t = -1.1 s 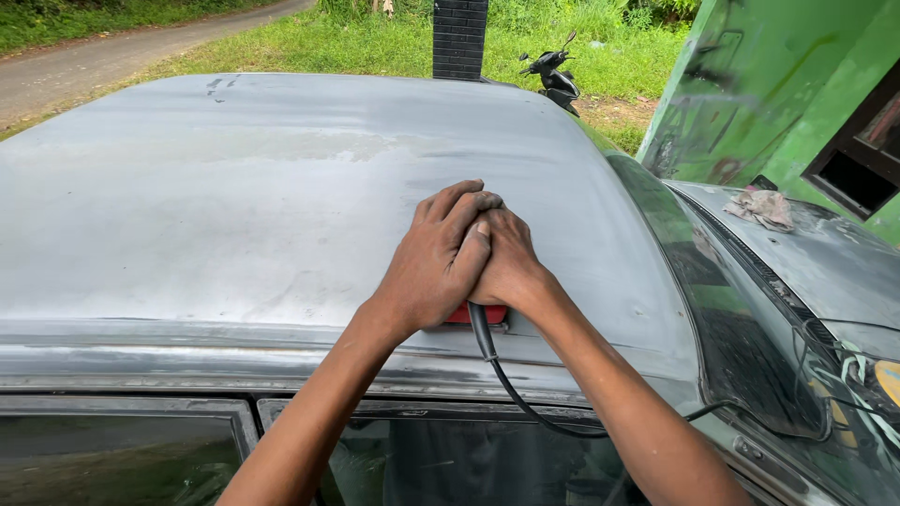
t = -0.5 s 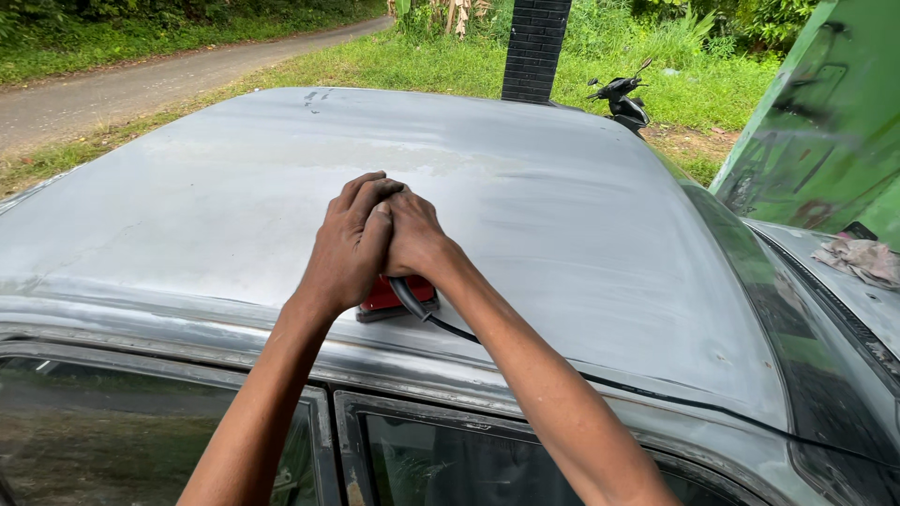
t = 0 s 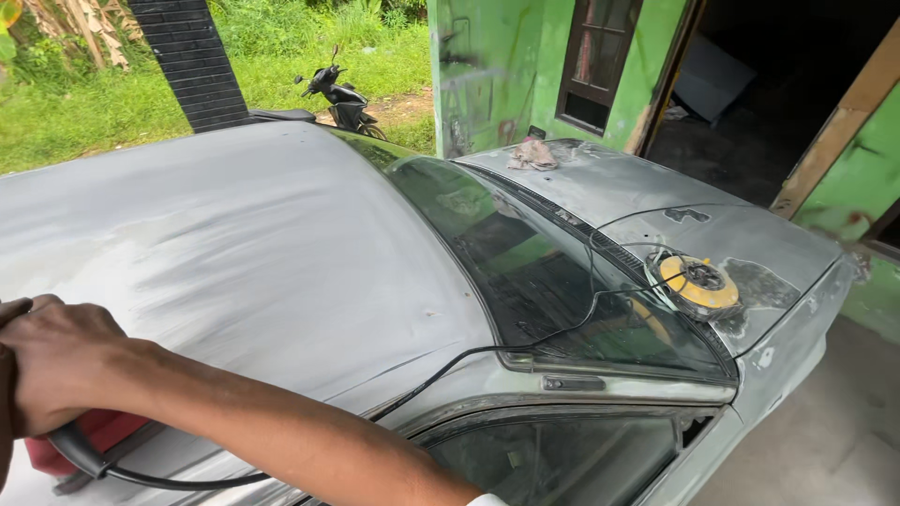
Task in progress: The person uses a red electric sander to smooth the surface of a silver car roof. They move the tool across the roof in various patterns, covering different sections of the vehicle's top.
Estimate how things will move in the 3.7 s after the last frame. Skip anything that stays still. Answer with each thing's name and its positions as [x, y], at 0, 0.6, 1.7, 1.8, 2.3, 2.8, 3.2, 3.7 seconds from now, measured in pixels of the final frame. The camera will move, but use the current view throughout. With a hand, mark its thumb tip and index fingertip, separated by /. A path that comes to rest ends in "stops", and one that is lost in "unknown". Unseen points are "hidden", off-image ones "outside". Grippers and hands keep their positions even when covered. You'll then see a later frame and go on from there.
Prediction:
red electric sander: [77, 429] [252, 309] [239, 320] [221, 331] [165, 384] [263, 349] [179, 405] [115, 450]
right hand: [9, 408]/outside [191, 290]/[187, 221] [198, 301]/[175, 216] [176, 312]/[151, 224] [92, 360]/[66, 276] [205, 300]/[211, 244] [121, 372]/[87, 284] [51, 429]/outside

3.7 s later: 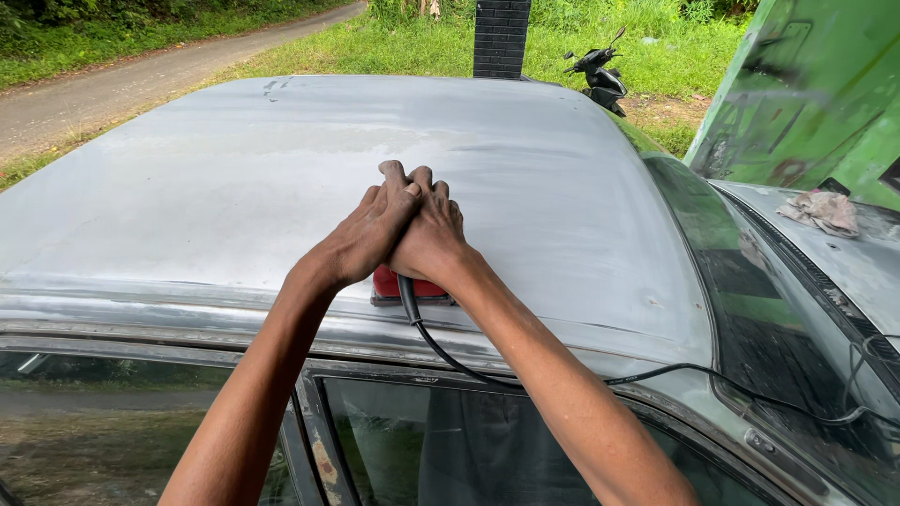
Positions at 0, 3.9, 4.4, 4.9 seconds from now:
red electric sander: [411, 275] hidden hidden [190, 192]
yellow and black extension cord reel: hidden outside [540, 44] [595, 110]
right hand: [382, 245]/[383, 175] [590, 29]/[597, 42] [582, 73]/[590, 86] [629, 136]/[629, 143]

